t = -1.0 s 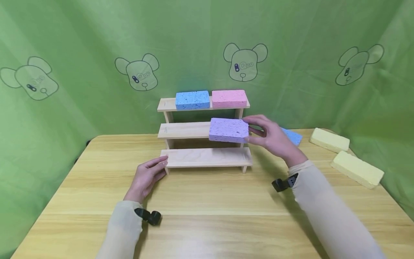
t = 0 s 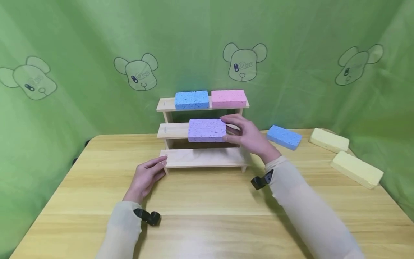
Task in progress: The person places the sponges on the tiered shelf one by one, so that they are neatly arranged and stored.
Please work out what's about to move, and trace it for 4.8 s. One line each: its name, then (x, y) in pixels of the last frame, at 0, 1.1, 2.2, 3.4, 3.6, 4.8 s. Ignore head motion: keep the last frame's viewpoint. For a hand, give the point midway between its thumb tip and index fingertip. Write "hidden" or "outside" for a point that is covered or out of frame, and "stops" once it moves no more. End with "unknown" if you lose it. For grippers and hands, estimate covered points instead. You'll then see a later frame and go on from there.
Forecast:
purple sponge: (207, 130) (193, 129) stops
right hand: (232, 128) (217, 127) (228, 128) (273, 133) (280, 134) (305, 136)

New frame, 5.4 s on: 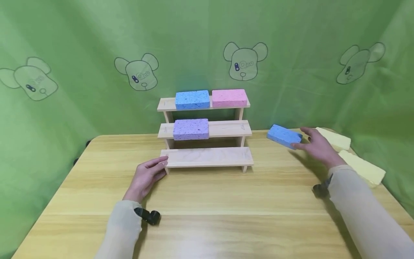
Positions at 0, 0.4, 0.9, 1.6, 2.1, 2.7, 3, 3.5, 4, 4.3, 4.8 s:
blue sponge: (285, 137) (285, 136) (286, 137) (290, 140) (292, 144) (292, 144) (290, 143) (287, 141) (284, 138) (278, 136) (266, 132)
right hand: (305, 135) (303, 137) (304, 140) (309, 142) (311, 144) (313, 144) (312, 142) (310, 142) (308, 139) (302, 136) (290, 133)

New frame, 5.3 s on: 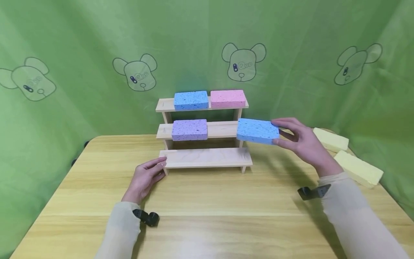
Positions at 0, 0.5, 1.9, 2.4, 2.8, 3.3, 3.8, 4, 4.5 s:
blue sponge: (258, 132) (251, 131) (231, 128) stops
right hand: (281, 132) (274, 131) (253, 127) (250, 127) (251, 127) (256, 127) (272, 132) (281, 136) (304, 145)

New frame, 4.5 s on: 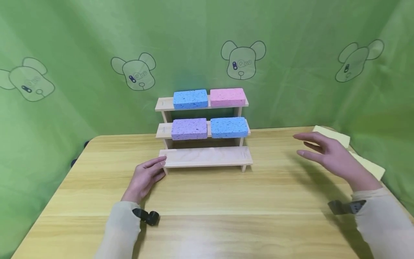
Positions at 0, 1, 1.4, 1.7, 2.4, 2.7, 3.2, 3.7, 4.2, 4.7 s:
yellow sponge: (367, 165) (367, 165) (367, 165) (367, 165) (354, 166) (352, 166) (341, 165) (327, 163) (316, 160) (303, 161)
right hand: (304, 143) (351, 161) (374, 161) (377, 167) (376, 169) (375, 170) (365, 168) (352, 165) (340, 162) (327, 161)

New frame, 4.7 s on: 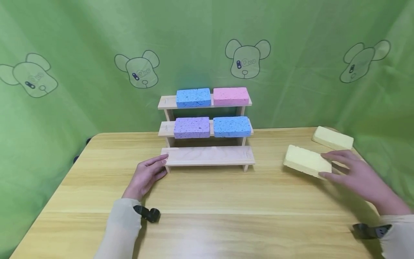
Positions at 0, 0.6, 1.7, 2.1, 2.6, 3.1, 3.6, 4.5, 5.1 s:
yellow sponge: (308, 162) (297, 162) (281, 160) (272, 160) (262, 159) (255, 159) (245, 159) (219, 158) (208, 158)
right hand: (330, 162) (318, 161) (303, 162) (294, 161) (283, 158) (276, 157) (265, 158) (240, 157) (228, 157)

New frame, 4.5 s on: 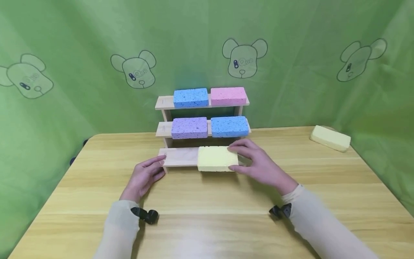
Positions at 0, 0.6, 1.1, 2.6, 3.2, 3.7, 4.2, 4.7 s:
yellow sponge: (217, 158) (206, 158) (200, 158) (190, 156) stops
right hand: (238, 157) (226, 157) (220, 157) (217, 153) (234, 155) (250, 154) (269, 150) (279, 151)

